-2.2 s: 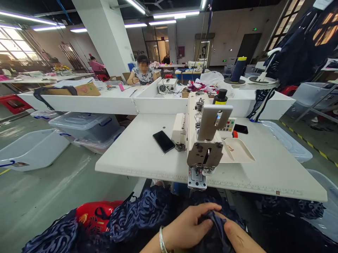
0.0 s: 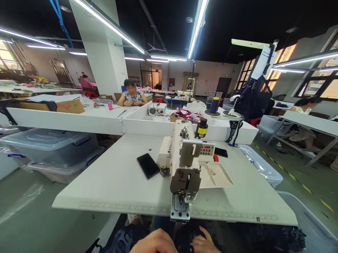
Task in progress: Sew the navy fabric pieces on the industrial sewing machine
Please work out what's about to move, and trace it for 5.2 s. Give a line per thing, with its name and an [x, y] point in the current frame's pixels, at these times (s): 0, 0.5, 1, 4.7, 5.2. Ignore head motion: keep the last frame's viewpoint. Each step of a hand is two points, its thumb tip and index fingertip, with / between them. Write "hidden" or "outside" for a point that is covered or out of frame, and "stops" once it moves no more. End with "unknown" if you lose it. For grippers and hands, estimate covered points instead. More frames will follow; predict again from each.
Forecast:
navy lace garment: [182, 240] [185, 243] [189, 249] hidden hidden

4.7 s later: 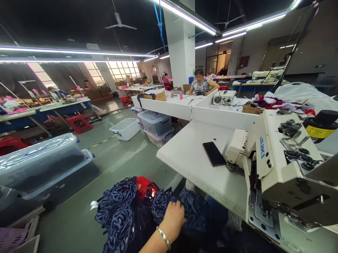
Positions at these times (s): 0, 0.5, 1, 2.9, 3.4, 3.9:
navy lace garment: [187, 211] [218, 228] outside [277, 245] hidden hidden
navy lace garment: hidden hidden hidden hidden [260, 250] outside
left hand: [187, 222]/[187, 210] outside outside [275, 249]/[265, 222] outside/[255, 250] outside

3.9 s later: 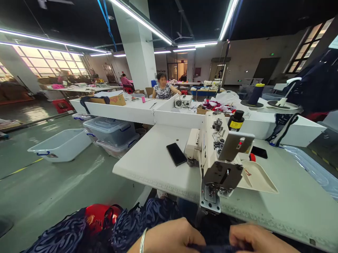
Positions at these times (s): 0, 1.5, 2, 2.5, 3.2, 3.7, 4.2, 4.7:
navy lace garment: [215, 242] [221, 226] [219, 226] hidden hidden hidden hidden hidden
navy lace garment: hidden hidden hidden [179, 242] [219, 250] [238, 236] [234, 234] [219, 226]
left hand: outside [210, 213]/[214, 201] [212, 238]/[207, 204] [146, 223]/[144, 228] [158, 206]/[164, 196] [236, 252]/outside unknown

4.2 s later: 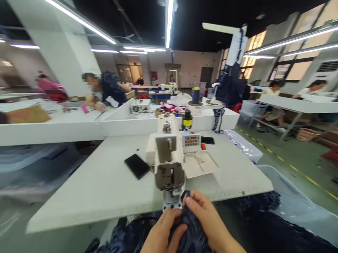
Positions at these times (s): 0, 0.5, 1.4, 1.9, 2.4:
navy lace garment: [189, 228] [181, 227] [182, 212] hidden hidden
navy lace garment: hidden hidden hidden [151, 249] [188, 240]
right hand: [185, 199]/[184, 203] [174, 186]/[170, 180] [185, 217]/[183, 207] unknown

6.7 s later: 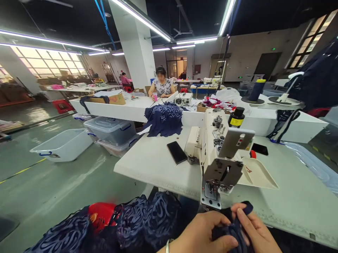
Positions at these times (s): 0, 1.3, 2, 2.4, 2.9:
navy lace garment: [232, 232] [224, 225] hidden hidden hidden
navy lace garment: hidden hidden [216, 240] [227, 240] [221, 229]
left hand: [229, 236]/[231, 225] [210, 214]/[212, 199] [188, 219]/[194, 214] [217, 227]/[212, 229] [207, 211]/[217, 203]

